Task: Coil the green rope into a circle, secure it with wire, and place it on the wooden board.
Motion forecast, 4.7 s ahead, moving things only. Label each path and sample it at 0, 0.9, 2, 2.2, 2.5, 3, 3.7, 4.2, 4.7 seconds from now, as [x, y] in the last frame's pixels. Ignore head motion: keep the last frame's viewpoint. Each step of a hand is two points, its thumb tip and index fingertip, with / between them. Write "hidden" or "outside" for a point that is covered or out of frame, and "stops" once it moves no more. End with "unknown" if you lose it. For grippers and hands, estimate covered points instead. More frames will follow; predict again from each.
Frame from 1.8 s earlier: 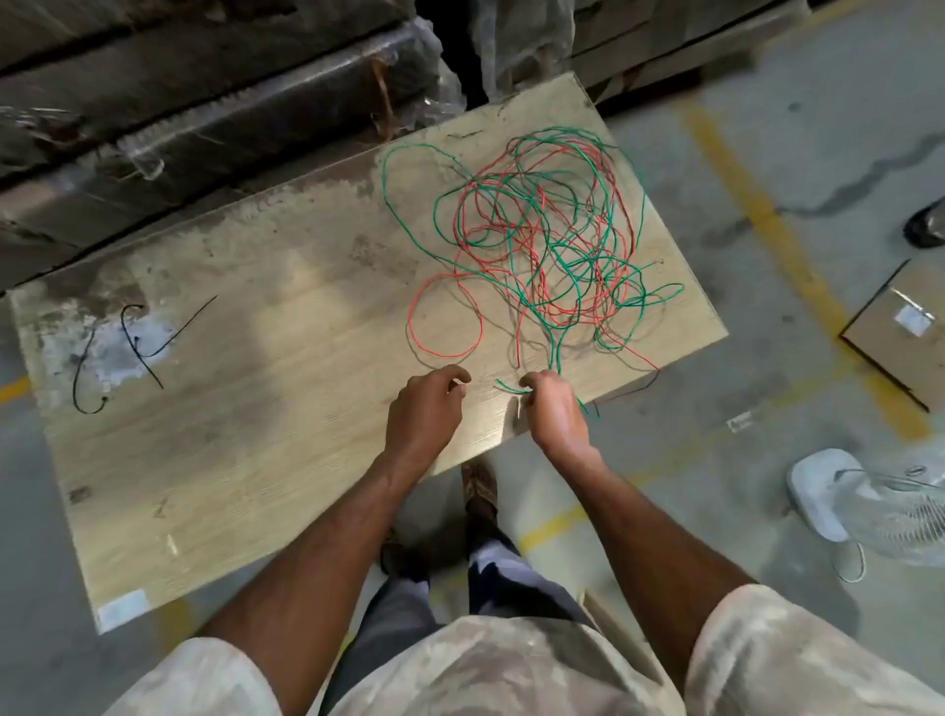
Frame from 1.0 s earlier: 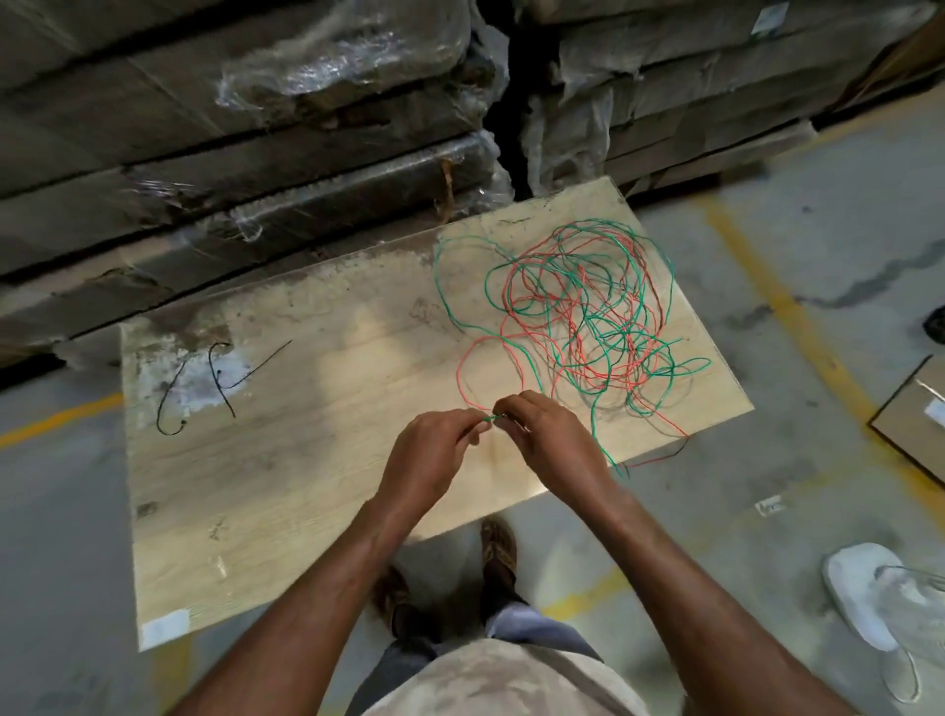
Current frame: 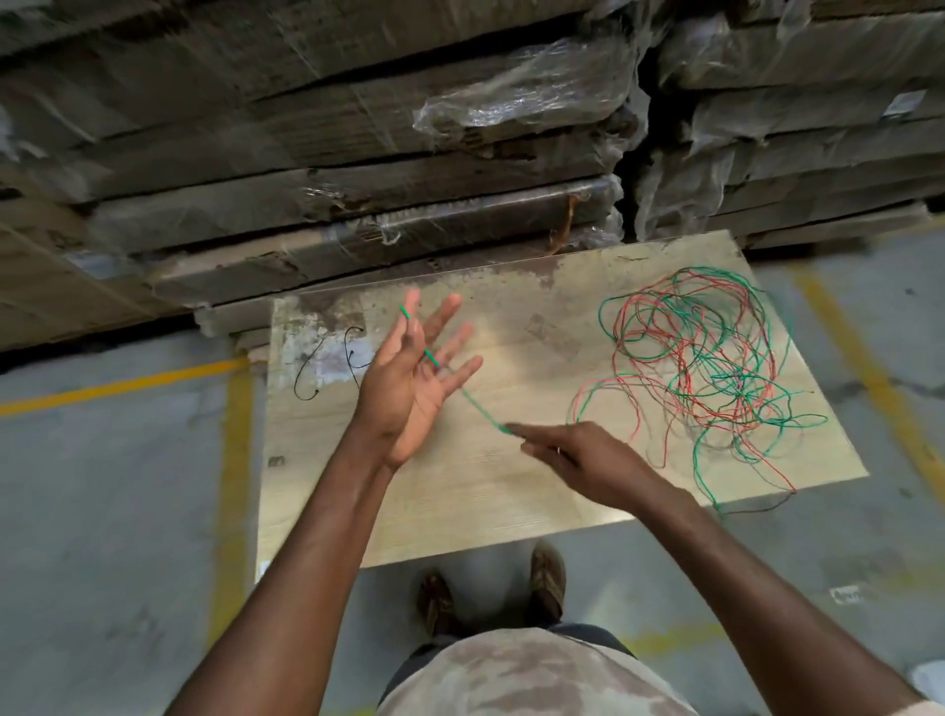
green rope: [701, 351] [721, 352] [743, 341] [729, 349] [713, 352] [714, 353] [508, 408] [435, 315] [502, 405]
left hand: [419, 324]/[423, 296] [518, 350]/[553, 318] [471, 375]/[521, 362] [442, 342]/[490, 317] [422, 292]/[455, 263] [441, 312]/[453, 298] [499, 386]/[545, 370] [415, 274]/[429, 242] [494, 407]/[517, 430]
right hand: [525, 446]/[506, 424] [550, 328]/[546, 340] [574, 288]/[579, 302] [572, 331]/[567, 346] [539, 385]/[530, 392] [552, 407]/[542, 416] [561, 342]/[566, 351] [530, 454]/[506, 435] [613, 299]/[613, 307]

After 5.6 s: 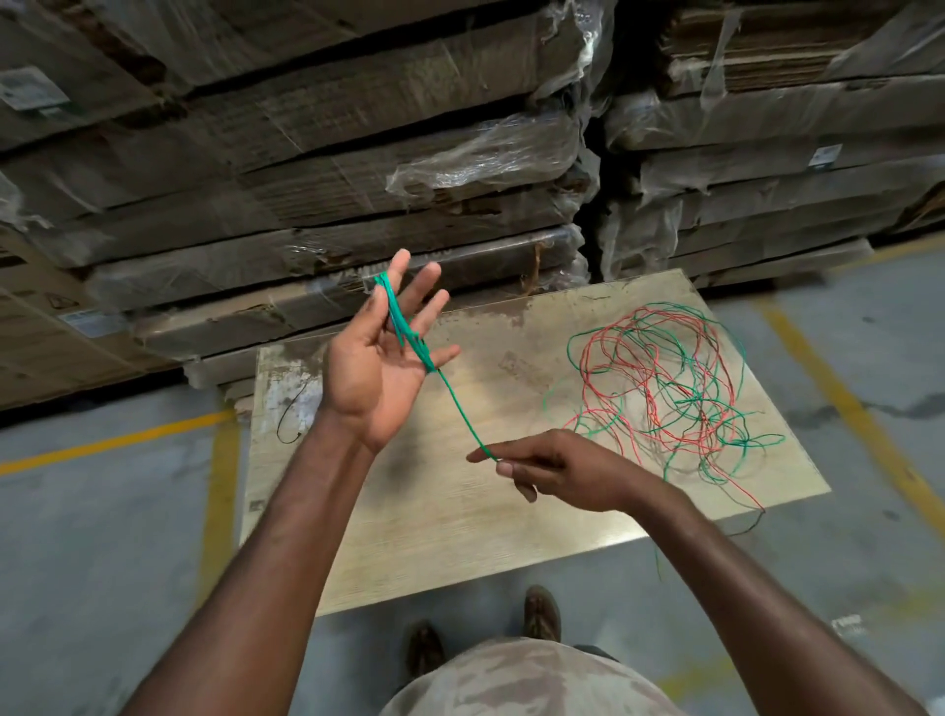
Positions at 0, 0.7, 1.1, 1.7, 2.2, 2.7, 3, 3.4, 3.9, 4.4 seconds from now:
green rope: [406, 332] [483, 426] [460, 415] [446, 343] [490, 429] [453, 366] [429, 320] [435, 415] [495, 474] [427, 363]
left hand: [386, 289]/[410, 260] [483, 433]/[504, 470] [448, 386]/[497, 363] [446, 329]/[478, 320] [483, 422]/[530, 408] [441, 329]/[482, 306] [416, 296]/[431, 273] [441, 415]/[465, 398] [492, 460]/[547, 465] [408, 317]/[451, 280]
right hand: [499, 466]/[471, 455] [569, 333]/[578, 351] [533, 386]/[538, 402] [526, 424]/[523, 436] [553, 331]/[557, 343] [516, 431]/[521, 437] [503, 496]/[492, 492] [590, 362]/[595, 372] [552, 322]/[558, 330] [510, 457]/[494, 451]

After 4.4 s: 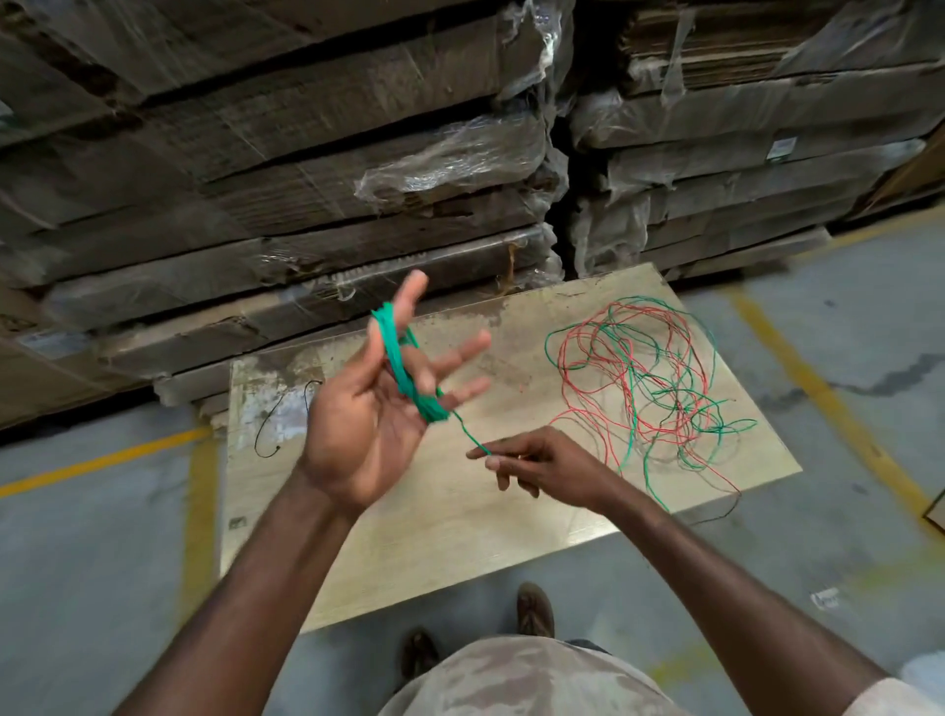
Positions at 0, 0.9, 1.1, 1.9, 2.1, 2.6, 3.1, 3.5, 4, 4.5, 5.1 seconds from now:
green rope: [402, 369] [480, 495] [459, 471] [433, 466] [467, 485] [407, 376] [422, 396] [475, 459] [391, 338] [451, 429] [415, 394]
left hand: [378, 324]/[421, 285] [482, 482]/[510, 506] [464, 457]/[510, 426] [436, 464]/[459, 467] [470, 476]/[512, 485] [393, 350]/[442, 307] [422, 359]/[459, 363] [475, 437]/[525, 427] [363, 295]/[400, 250] [451, 412]/[485, 409] [404, 371]/[453, 334]
right hand: [491, 458]/[474, 453] [546, 333]/[548, 338] [523, 380]/[524, 387] [553, 376]/[552, 385] [550, 345]/[548, 356] [513, 422]/[502, 427] [526, 407]/[526, 419] [523, 341]/[530, 351] [485, 431]/[465, 433] [526, 346]/[531, 360] [473, 398]/[459, 408]

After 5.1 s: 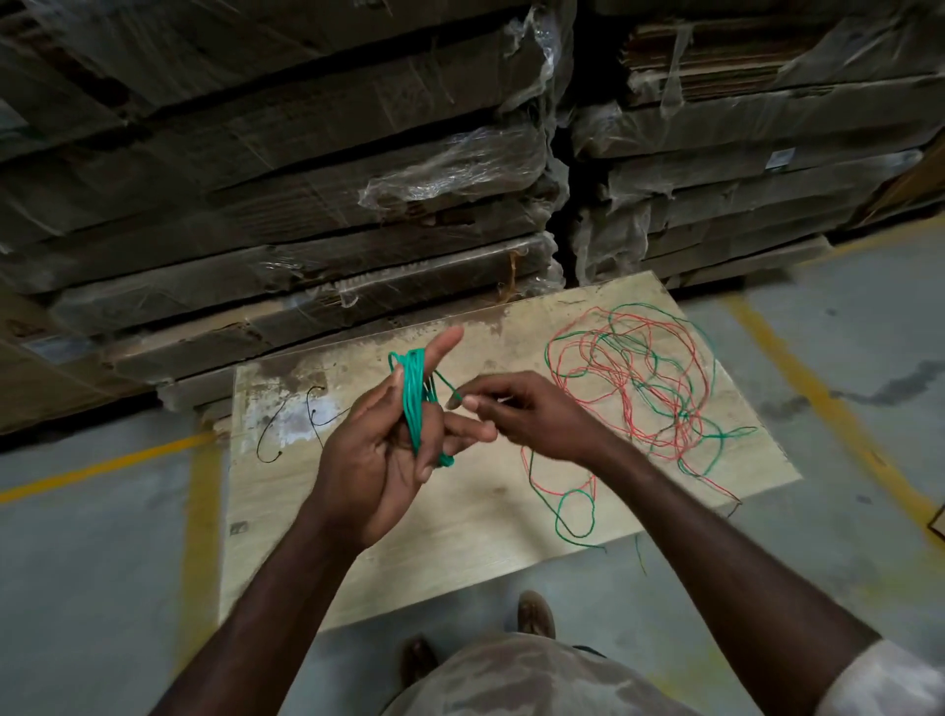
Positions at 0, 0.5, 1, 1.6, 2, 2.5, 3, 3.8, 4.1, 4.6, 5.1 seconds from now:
green rope: [415, 399] [376, 348] [433, 462] [377, 328] [431, 392] [456, 454] [417, 408] [433, 397] [452, 412] [462, 398] [470, 405]
left hand: [404, 375]/[453, 340] [377, 335]/[401, 319] [433, 447]/[493, 428] [356, 302]/[400, 266] [465, 400]/[486, 375] [458, 449]/[498, 445] [413, 395]/[474, 372] [413, 350]/[447, 419] [434, 347]/[455, 440] [446, 368]/[463, 381] [439, 417]/[457, 418]
right hand: [472, 403]/[459, 412] [469, 467]/[460, 477] [520, 333]/[520, 345] [463, 497]/[416, 471] [509, 504]/[477, 501] [552, 379]/[529, 383] [472, 407]/[451, 406] [526, 377]/[496, 334] [455, 383]/[430, 342] [487, 360]/[465, 370] [507, 375]/[490, 383]

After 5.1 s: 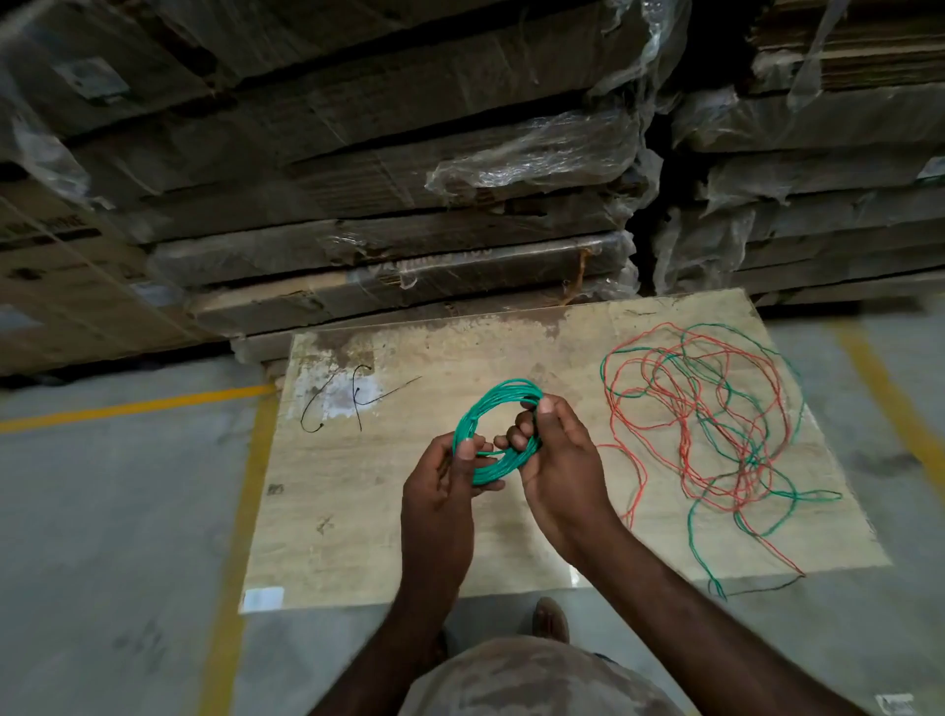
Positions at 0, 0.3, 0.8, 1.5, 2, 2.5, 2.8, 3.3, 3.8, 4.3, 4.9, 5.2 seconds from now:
green rope: [498, 431] [470, 459] [364, 463] [204, 426] [199, 415] [217, 388] [259, 367] [372, 364] [476, 372] [464, 381] [456, 371] [460, 382]
black wire tie: [309, 403] [309, 403] [309, 403] [293, 402] [301, 390] [242, 339] [299, 350] [412, 361] [515, 362] [478, 387] [460, 370] [471, 386]
left hand: [461, 441]/[482, 441] [426, 444]/[437, 421] [329, 444]/[353, 458] [170, 414]/[184, 432] [164, 406]/[182, 421] [187, 381]/[201, 393] [226, 358]/[242, 372] [346, 355]/[356, 363] [451, 355]/[465, 331] [444, 348]/[458, 352] [431, 339]/[443, 343] [448, 342]/[460, 354]
right hand: [544, 403]/[523, 410] [500, 432]/[482, 446] [396, 443]/[379, 455] [291, 401]/[299, 407] [299, 403]/[308, 405] [226, 349]/[227, 345] [281, 359]/[281, 357] [396, 367]/[405, 373] [493, 362]/[497, 361] [495, 367]/[491, 344] [476, 393]/[464, 381] [480, 357]/[475, 363]

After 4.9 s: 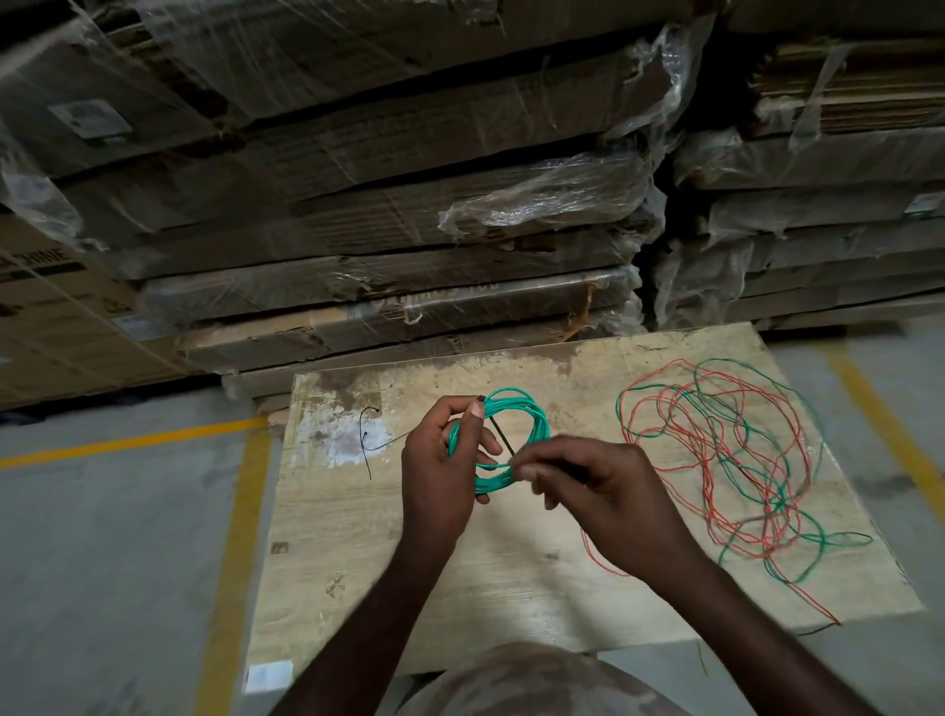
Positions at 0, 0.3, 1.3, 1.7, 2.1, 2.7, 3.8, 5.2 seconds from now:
green rope: [499, 440] [507, 455] [524, 482] [527, 487] [535, 496] [522, 478] [533, 475] [293, 472]
black wire tie: [505, 440] [519, 458] [531, 460] [534, 462] [540, 464] [530, 439] [532, 388] [292, 426]
left hand: [472, 405]/[484, 409] [493, 410]/[507, 424] [500, 422]/[516, 438] [511, 430]/[522, 446] [526, 446]/[536, 449] [513, 429]/[521, 439] [524, 425]/[546, 407] [293, 445]/[297, 445]
right hand: [530, 470]/[517, 458] [530, 428]/[526, 435] [543, 417]/[532, 418] [545, 412]/[534, 412] [543, 426]/[529, 417] [546, 401]/[537, 393] [529, 293]/[532, 302] [311, 468]/[313, 459]

